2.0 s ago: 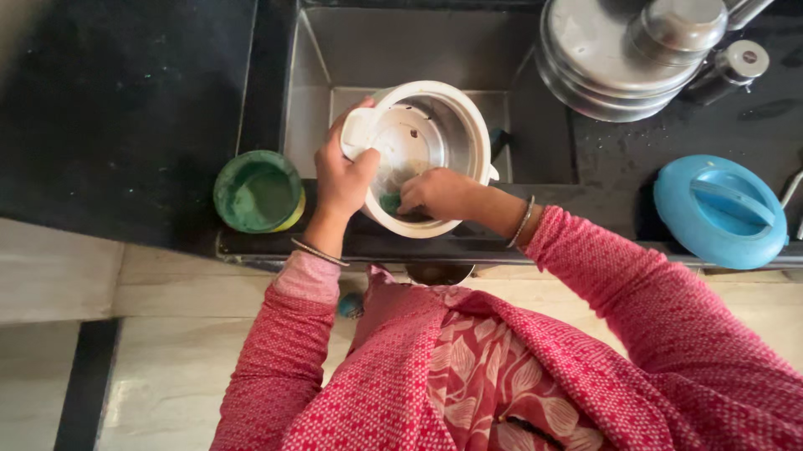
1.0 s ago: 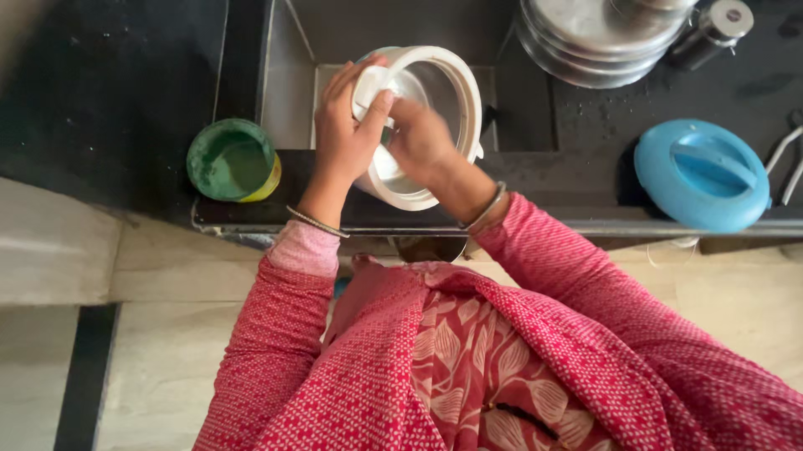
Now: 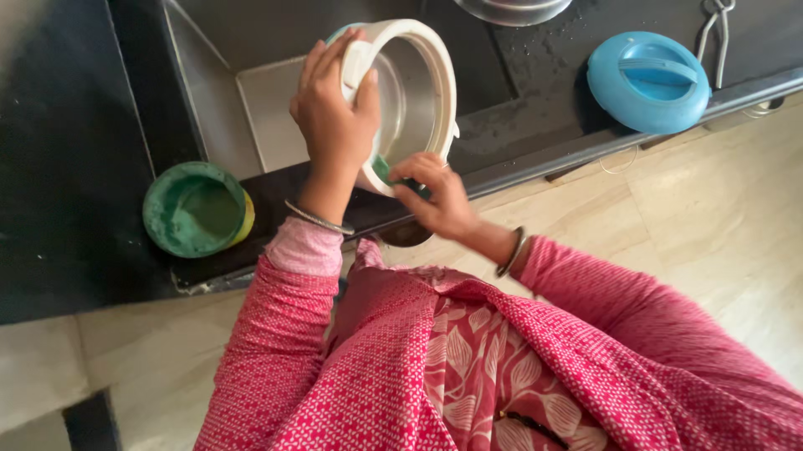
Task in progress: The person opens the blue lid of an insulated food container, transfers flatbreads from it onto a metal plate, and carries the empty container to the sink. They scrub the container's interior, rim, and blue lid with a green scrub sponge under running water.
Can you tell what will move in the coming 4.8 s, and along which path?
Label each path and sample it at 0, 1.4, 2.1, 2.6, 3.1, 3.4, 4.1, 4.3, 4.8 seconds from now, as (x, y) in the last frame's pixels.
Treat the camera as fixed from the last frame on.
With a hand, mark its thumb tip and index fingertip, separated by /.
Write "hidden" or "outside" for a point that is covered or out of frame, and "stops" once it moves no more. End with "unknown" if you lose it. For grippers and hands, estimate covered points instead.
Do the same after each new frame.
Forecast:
white and blue insulated food container: (397, 106) (431, 120) (439, 122) (442, 110) (431, 123) (443, 125) (429, 107) (442, 102) (429, 119)
green scrub sponge: (394, 175) (469, 109) (474, 101) (426, 158) (448, 167) (444, 167) (430, 168) (440, 125) (446, 164)
left hand: (373, 76)/(359, 35) (420, 88)/(448, 39) (444, 74)/(465, 38) (440, 59)/(464, 21) (398, 73)/(436, 27) (438, 60)/(469, 32) (413, 52)/(422, 13) (440, 84)/(409, 11) (423, 64)/(447, 28)
right hand: (400, 192)/(395, 179) (492, 133)/(485, 127) (504, 117)/(493, 102) (415, 200)/(421, 171) (462, 180)/(463, 173) (497, 63)/(485, 64) (438, 188)/(441, 161) (419, 140)/(433, 113) (458, 177)/(457, 168)

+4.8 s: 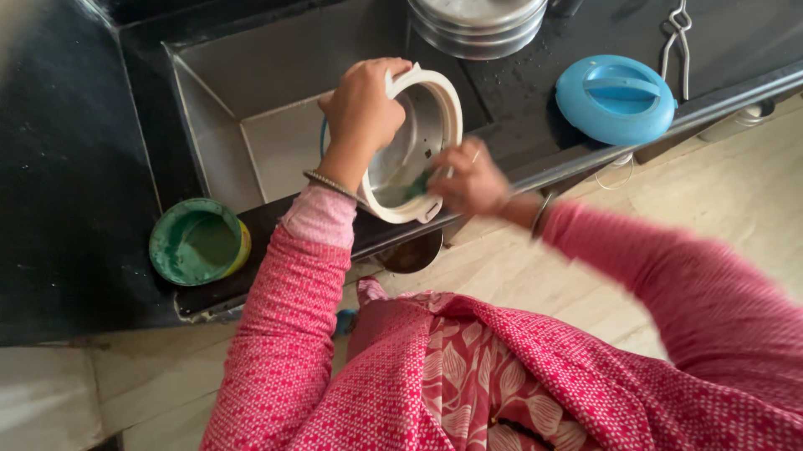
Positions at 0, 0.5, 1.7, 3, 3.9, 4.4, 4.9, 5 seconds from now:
white and blue insulated food container: (399, 144) (410, 147) (391, 150) (398, 151) (377, 149) (389, 143) (380, 144) (381, 148)
green scrub sponge: (420, 184) (386, 196) (391, 146) (373, 87) (420, 145) (335, 175) (347, 202) (386, 217)
left hand: (388, 97)/(407, 65) (397, 99)/(417, 67) (349, 114)/(360, 76) (378, 140)/(368, 91) (334, 140)/(320, 98) (312, 115)/(325, 103) (328, 115)/(326, 97) (332, 125)/(325, 98)
right hand: (433, 195)/(431, 187) (401, 198)/(393, 195) (399, 161)/(402, 148) (378, 106)/(381, 88) (422, 156)/(419, 146) (354, 196)/(351, 191) (364, 221)/(357, 216) (406, 228)/(402, 228)

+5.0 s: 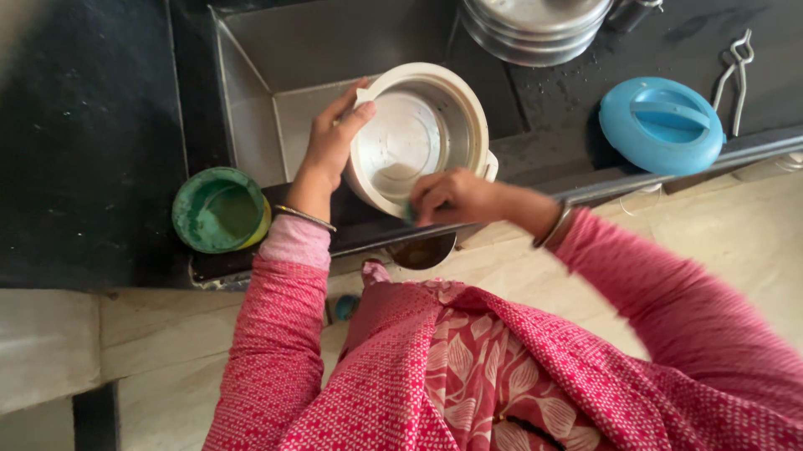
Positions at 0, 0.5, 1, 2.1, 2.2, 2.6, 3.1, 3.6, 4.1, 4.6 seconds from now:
white and blue insulated food container: (417, 142) (442, 143) (429, 137) (434, 138) (431, 137) (412, 138) (398, 143) (408, 142) (409, 133) (399, 138)
green scrub sponge: (412, 212) (403, 181) (450, 135) (486, 103) (484, 87) (474, 84) (459, 142) (385, 144) (289, 139) (213, 204)
left hand: (372, 112)/(368, 83) (392, 121)/(397, 77) (383, 116)/(381, 75) (394, 105)/(403, 60) (386, 104)/(394, 63) (365, 111)/(368, 72) (348, 119)/(345, 82) (354, 145)/(335, 116) (393, 190)/(374, 163) (377, 186)/(342, 141)
right hand: (430, 226)/(426, 225) (409, 209)/(401, 201) (416, 175)/(440, 145) (485, 145)/(478, 135) (483, 124)/(478, 107) (471, 109)/(468, 105) (468, 162)/(459, 160) (399, 137)/(377, 127) (305, 115)/(281, 120) (234, 214)/(213, 220)

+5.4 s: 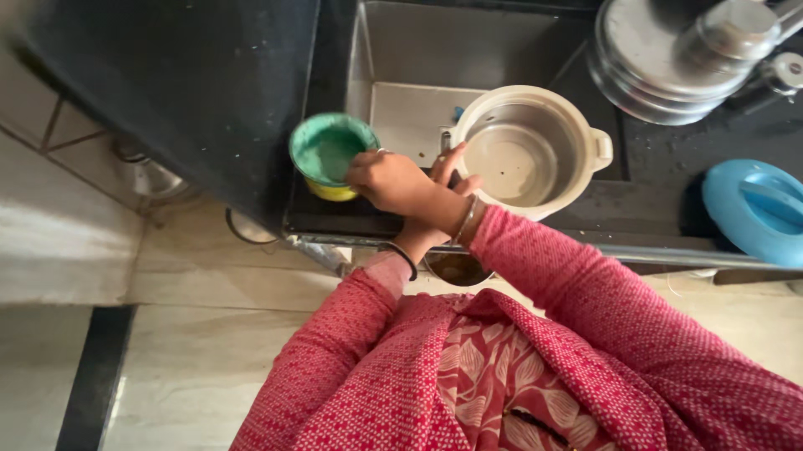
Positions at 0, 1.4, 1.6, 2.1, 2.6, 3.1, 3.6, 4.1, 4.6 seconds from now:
white and blue insulated food container: (522, 153) (520, 154) (522, 153) (522, 151) (524, 145) (515, 134) (535, 108) (533, 63) (528, 71)
green scrub sponge: hidden hidden (348, 198) (353, 194) (400, 140) (633, 123) (606, 34) outside outside
green and yellow dish soap tub: (334, 154) (339, 166) (343, 168) (347, 173) (353, 172) stops
left hand: (482, 197)/(476, 164) (486, 213)/(478, 181) (483, 212)/(477, 181) (476, 209)/(479, 180) (488, 216)/(481, 185) (529, 133)/(495, 135) (523, 68)/(508, 79) (500, 21)/(488, 37) (504, 23)/(491, 42)
right hand: (355, 189)/(353, 184) (357, 202)/(351, 201) (354, 212)/(346, 197) (357, 213)/(342, 194) (425, 132)/(409, 113) (664, 129)/(666, 96) (572, 72)/(604, 33) (517, 81)/(589, 3) (521, 84)/(596, 2)

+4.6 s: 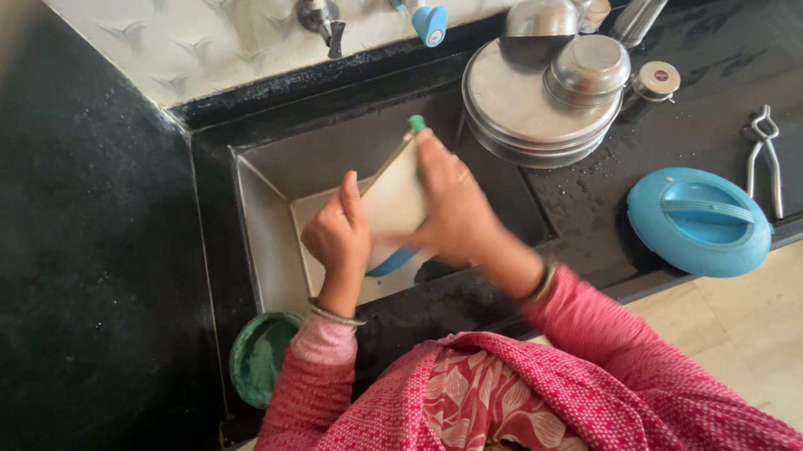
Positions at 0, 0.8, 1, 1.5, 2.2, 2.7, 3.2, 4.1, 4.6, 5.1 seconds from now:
white and blue insulated food container: (399, 207) (360, 174) (344, 185) (372, 191) (399, 198) (387, 209) (386, 217) (358, 239) (381, 229) (384, 221)
green scrub sponge: (418, 125) (433, 188) (366, 197) (366, 174) (428, 123) (377, 123) (374, 149) (368, 204) (375, 170) (386, 142)
left hand: (352, 180)/(354, 188) (297, 199)/(330, 162) (312, 191)/(344, 178) (337, 193)/(368, 198) (312, 216)/(345, 193) (313, 207)/(341, 192) (312, 232)/(334, 209) (365, 261)/(344, 232) (397, 264)/(370, 236) (403, 258)/(376, 233)
right hand: (392, 232)/(429, 134) (421, 244)/(434, 176) (381, 266)/(364, 215) (392, 224)/(370, 190) (449, 138)/(446, 118) (401, 152)/(380, 129) (386, 193)/(355, 143) (376, 227)/(361, 182) (385, 171)/(362, 151) (393, 147)/(394, 153)

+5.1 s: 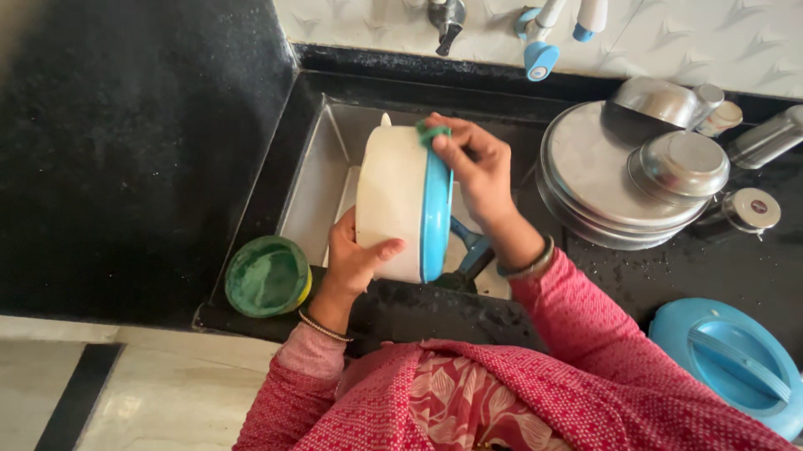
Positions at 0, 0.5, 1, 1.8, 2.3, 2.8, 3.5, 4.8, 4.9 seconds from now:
white and blue insulated food container: (403, 203) (395, 196) (373, 173) (408, 194) (395, 201) (393, 200) (371, 156) (414, 230) (408, 226)
green scrub sponge: (434, 134) (426, 137) (446, 178) (394, 194) (410, 135) (427, 112) (381, 177) (388, 195) (392, 176)
left hand: (403, 242)/(392, 211) (386, 243)/(378, 206) (300, 198)/(327, 168) (337, 202)/(356, 186) (361, 220)/(366, 188) (373, 238)/(370, 198) (333, 172)/(343, 156) (366, 193)/(377, 207) (364, 194)/(371, 214)
right hand: (437, 141)/(437, 147) (436, 165)/(433, 153) (445, 198)/(444, 200) (405, 263)/(391, 191) (429, 137)/(413, 110) (441, 122)/(423, 115) (370, 235)/(371, 176) (376, 270)/(376, 178) (390, 240)/(395, 147)

